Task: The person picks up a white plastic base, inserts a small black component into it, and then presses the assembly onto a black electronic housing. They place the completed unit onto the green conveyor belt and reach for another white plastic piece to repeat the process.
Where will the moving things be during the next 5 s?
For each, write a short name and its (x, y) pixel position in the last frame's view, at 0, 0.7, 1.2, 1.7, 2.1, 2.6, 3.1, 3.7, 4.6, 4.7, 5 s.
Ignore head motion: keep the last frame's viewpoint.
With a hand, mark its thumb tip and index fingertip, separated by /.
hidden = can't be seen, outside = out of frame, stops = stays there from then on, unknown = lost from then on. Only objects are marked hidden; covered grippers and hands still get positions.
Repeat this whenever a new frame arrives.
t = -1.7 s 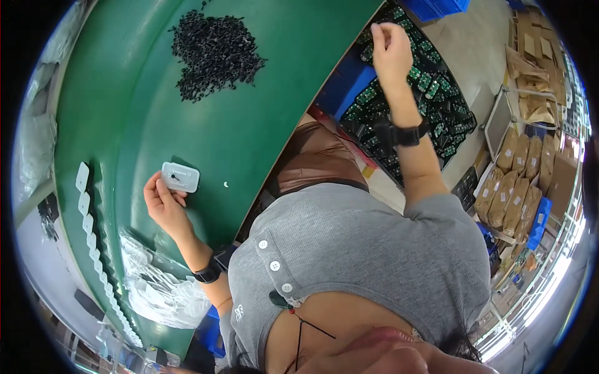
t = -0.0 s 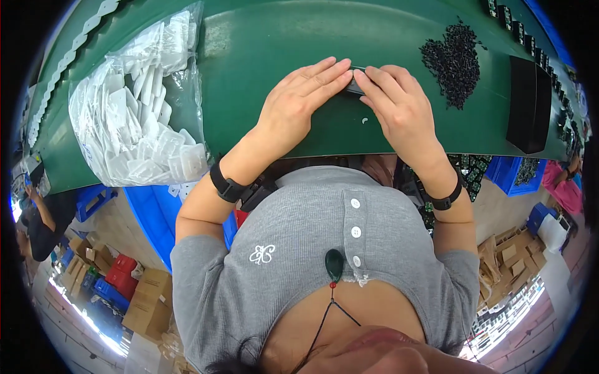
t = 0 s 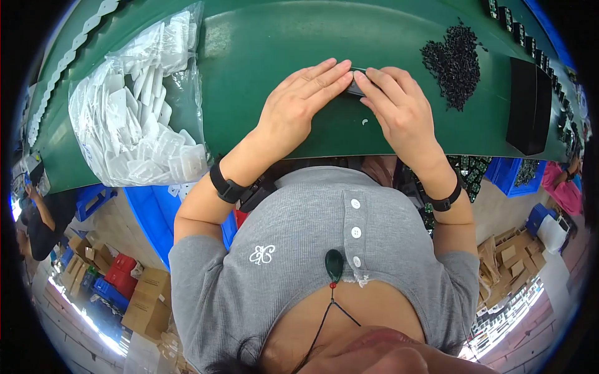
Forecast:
white plastic base: hidden (349, 53) outside outside outside stops
black electronic housing: (357, 82) (344, 35) outside outside outside stops
white plastic base: hidden hidden hidden hidden hidden (184, 60) (327, 90) (351, 100) (348, 74) (346, 72) (329, 67)
small black component: hidden hidden hidden hidden hidden hidden (464, 45) (427, 52) (344, 80) (343, 80) (338, 79)
left hand: (318, 94)/(349, 74) (354, 68)/(337, 49) (133, 84)/(127, 71) (130, 81)/(127, 71) (122, 74)/(115, 66) (162, 65)/(168, 41) (311, 80)/(315, 65) (345, 83)/(352, 76) (338, 85)/(340, 80) (334, 84)/(336, 79) (321, 78)/(319, 70)
right hand: (370, 98)/(359, 73) (367, 56)/(368, 28) outside outside outside (481, 46)/(485, 39) (467, 50)/(466, 45) (362, 81)/(363, 83) (357, 82)/(366, 86) (353, 81)/(361, 84) (332, 83)/(340, 82)

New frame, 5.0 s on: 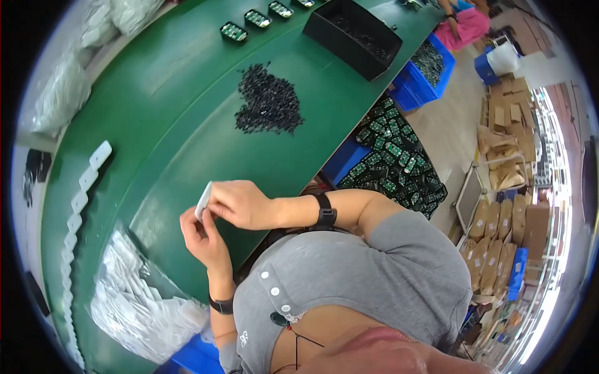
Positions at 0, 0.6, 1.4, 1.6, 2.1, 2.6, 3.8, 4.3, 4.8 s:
white plastic base: (203, 200) (212, 203) (201, 203) (199, 199) (195, 215) hidden (117, 134) (110, 142) (101, 152)
small black component: (213, 202) (210, 205) (196, 202) (197, 198) hidden hidden hidden hidden hidden
black electronic housing: (234, 33) (234, 33) (200, 71) (222, 162) (190, 212) (189, 216) (122, 140) (116, 148) (107, 159)
left hand: (206, 209)/(202, 206) (204, 212)/(204, 207) (211, 203)/(177, 192) (205, 212)/(180, 195) (190, 228)/(178, 208) (199, 233)/(186, 212) (146, 284)/(131, 281) (130, 286)/(125, 285) (179, 235)/(164, 218)
right hand: (211, 208)/(214, 202) (215, 207)/(220, 196) (203, 79)/(196, 61) (237, 160)/(220, 139) (214, 196)/(191, 192) (214, 202)/(192, 203) (117, 126)/(120, 122) (147, 73)/(148, 69) (258, 65)/(257, 57)

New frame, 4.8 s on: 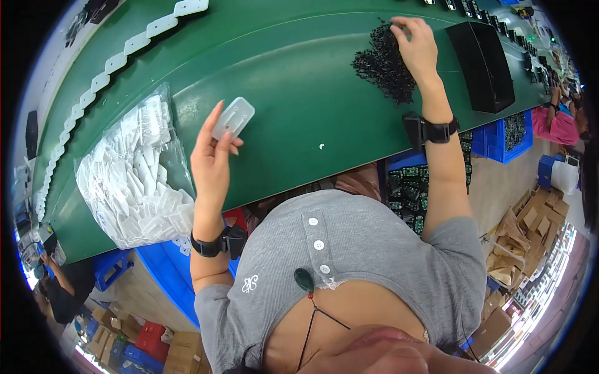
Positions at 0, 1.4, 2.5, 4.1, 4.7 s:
white plastic base: (233, 119) (303, 110) (295, 108) (221, 101) (267, 118)
small black component: hidden (318, 94) hidden (236, 98) (270, 116)
black electronic housing: hidden hidden hidden (463, 143) (333, 116)
left hand: (226, 131)/(220, 106) (299, 116)/(300, 104) (290, 118)/(288, 120) (246, 112)/(225, 90) (257, 134)/(256, 109)
right hand: (394, 26)/(397, 19) (328, 91)/(323, 88) (295, 120)/(305, 117) (452, 140)/(469, 133) (330, 141)/(324, 113)

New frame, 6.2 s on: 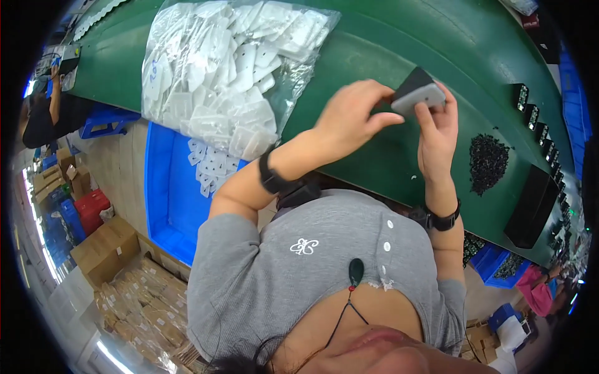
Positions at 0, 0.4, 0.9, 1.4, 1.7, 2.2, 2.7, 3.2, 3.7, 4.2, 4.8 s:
white plastic base: (418, 99) outside outside outside outside outside outside outside outside outside hidden
white plastic base: hidden hidden hidden (350, 91) (396, 133) (410, 142) (415, 144) (419, 137) (416, 143) (376, 110) (405, 125)
small black component: hidden hidden hidden hidden hidden (477, 127) (419, 145) (413, 140) (411, 142) (373, 105) (406, 125)
left hand: (393, 115)/(387, 96) (254, 70)/(261, 51) (263, 64)/(260, 48) (332, 88)/(338, 81) (385, 132)/(389, 126) (402, 140)/(409, 133) (410, 143)/(417, 140) (406, 140)/(409, 136) (405, 139)/(406, 138) (371, 87)/(369, 90) (379, 123)/(403, 106)
right hand: (422, 102)/(435, 77) outside outside (483, 142)/(486, 137) (498, 128)/(501, 122) (479, 130)/(479, 126) (425, 145)/(428, 144) (418, 146)/(422, 147) (416, 148)/(432, 142) (489, 77)/(505, 75) (442, 148)/(455, 134)

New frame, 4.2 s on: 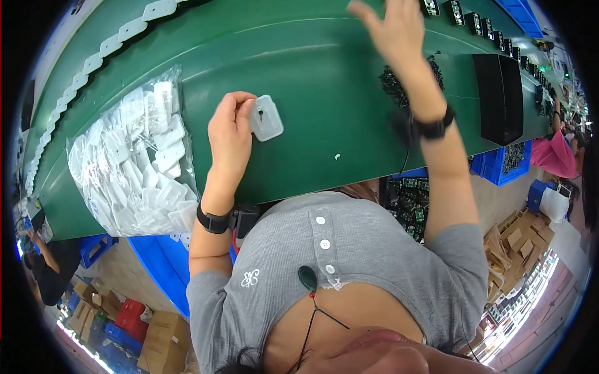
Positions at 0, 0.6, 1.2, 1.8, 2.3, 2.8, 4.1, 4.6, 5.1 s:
white plastic base: (265, 118) (296, 115) hidden hidden hidden hidden hidden (280, 127) (277, 87)
small black component: (261, 114) (298, 114) hidden hidden hidden hidden hidden hidden hidden
black electronic housing: hidden (345, 100) (288, 124) (308, 119) (296, 127) (297, 128) (296, 133) (293, 119) (292, 124)
left hand: (247, 101)/(249, 103) (276, 128)/(281, 100) (259, 130)/(279, 107) (303, 122)/(300, 93) (293, 121)/(293, 107) (296, 127)/(293, 112) (295, 131)/(291, 104) (260, 119)/(272, 92) (269, 137)/(284, 110)
right hand: (361, 2)/outside (353, 109)/(356, 87) (307, 126)/(293, 107) (338, 112)/(324, 100) (307, 134)/(307, 121) (311, 129)/(307, 126) (306, 139)/(309, 107) (310, 125)/(303, 97) (309, 127)/(292, 108)

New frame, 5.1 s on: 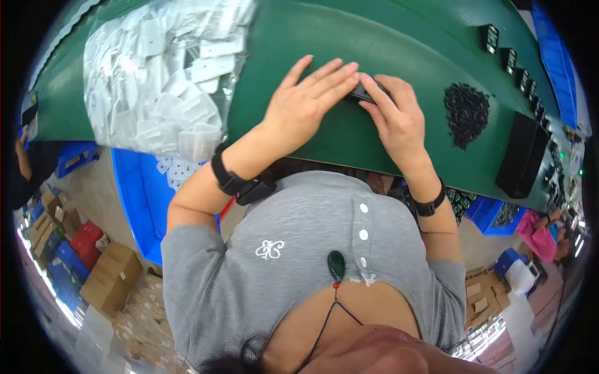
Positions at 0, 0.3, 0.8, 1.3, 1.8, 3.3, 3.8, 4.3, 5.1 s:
white plastic base: (363, 52) (372, 29) outside outside outside stops
black electronic housing: (362, 91) (358, 86) outside outside outside stops
white plastic base: hidden hidden hidden hidden (229, 57) (382, 93) (379, 91) (378, 104) (332, 70)
small black component: hidden hidden hidden hidden hidden (381, 103) (377, 105) (373, 107) (329, 64)
left hand: (325, 95)/(355, 75) (350, 96)/(361, 65) (245, 71)/(237, 49) (212, 82)/(215, 56) (224, 66)/(225, 51) (372, 104)/(381, 92) (368, 99)/(367, 97) (368, 107)/(365, 105) (336, 51)/(326, 40)
right hand: (368, 103)/(366, 77) (375, 90)/(380, 65) outside outside (460, 76)/(462, 69) (389, 109)/(396, 107) (376, 104)/(385, 107) (377, 112)/(396, 97) (477, 5)/(496, 8)

